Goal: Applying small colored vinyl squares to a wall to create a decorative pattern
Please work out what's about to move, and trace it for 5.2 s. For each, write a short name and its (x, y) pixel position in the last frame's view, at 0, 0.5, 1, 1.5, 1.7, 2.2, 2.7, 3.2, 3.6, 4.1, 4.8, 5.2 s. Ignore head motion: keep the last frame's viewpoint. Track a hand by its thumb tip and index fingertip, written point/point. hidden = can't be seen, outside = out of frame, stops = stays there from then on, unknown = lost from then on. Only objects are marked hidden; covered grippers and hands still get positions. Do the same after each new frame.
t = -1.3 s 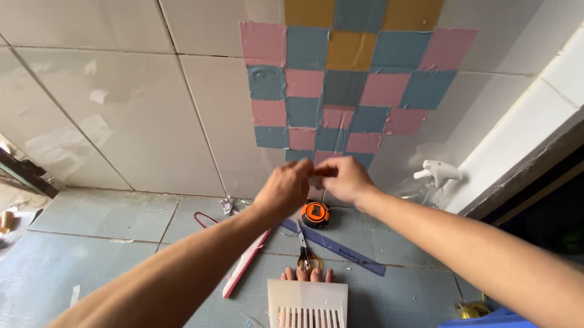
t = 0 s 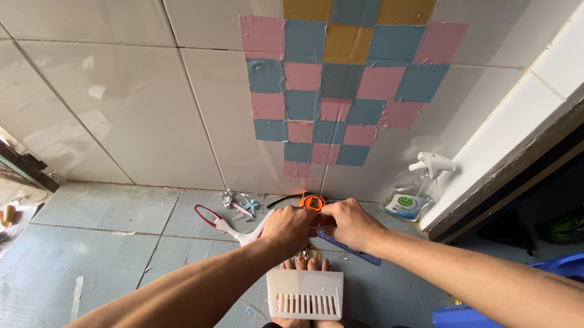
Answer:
small light blue vinyl strip: hidden hidden (318, 228) (317, 231) (317, 231) (317, 234) (322, 235) (318, 226) (319, 230) (320, 225) (319, 190) (314, 172)
left hand: (305, 231)/(308, 228) (300, 227)/(298, 235) (311, 238)/(305, 229) (304, 222)/(298, 229) (307, 223)/(299, 227) (304, 225)/(302, 226) (307, 233)/(300, 239) (307, 230)/(300, 235) (315, 255)/(305, 235) (316, 227)/(309, 230) (311, 179)/(304, 215) (308, 157)/(323, 166)
right hand: (328, 229)/(321, 229) (329, 223)/(332, 235) (328, 239)/(328, 235) (336, 223)/(330, 229) (334, 226)/(332, 230) (322, 244)/(324, 234) (330, 248)/(329, 235) (337, 224)/(338, 230) (331, 242)/(331, 233) (326, 230)/(327, 228) (325, 189)/(329, 210) (309, 180)/(309, 199)

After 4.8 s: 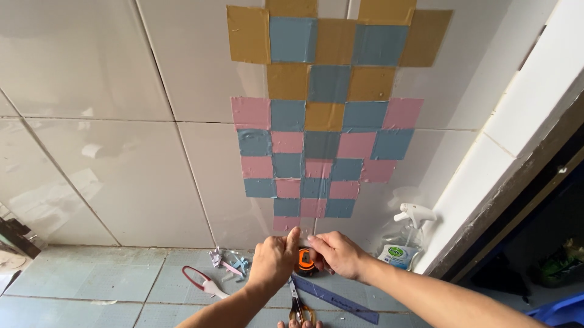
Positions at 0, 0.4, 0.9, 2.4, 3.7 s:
small light blue vinyl strip: (305, 241) (298, 225) (305, 215) (362, 267) (338, 261)
left hand: (296, 231)/(291, 267) (291, 212)/(306, 219) (306, 216)/(317, 214) unknown
right hand: (311, 239)/(315, 260) (293, 233)/(294, 252) (305, 218)/(316, 237) (325, 216)/(330, 251) (374, 185)/(316, 194)

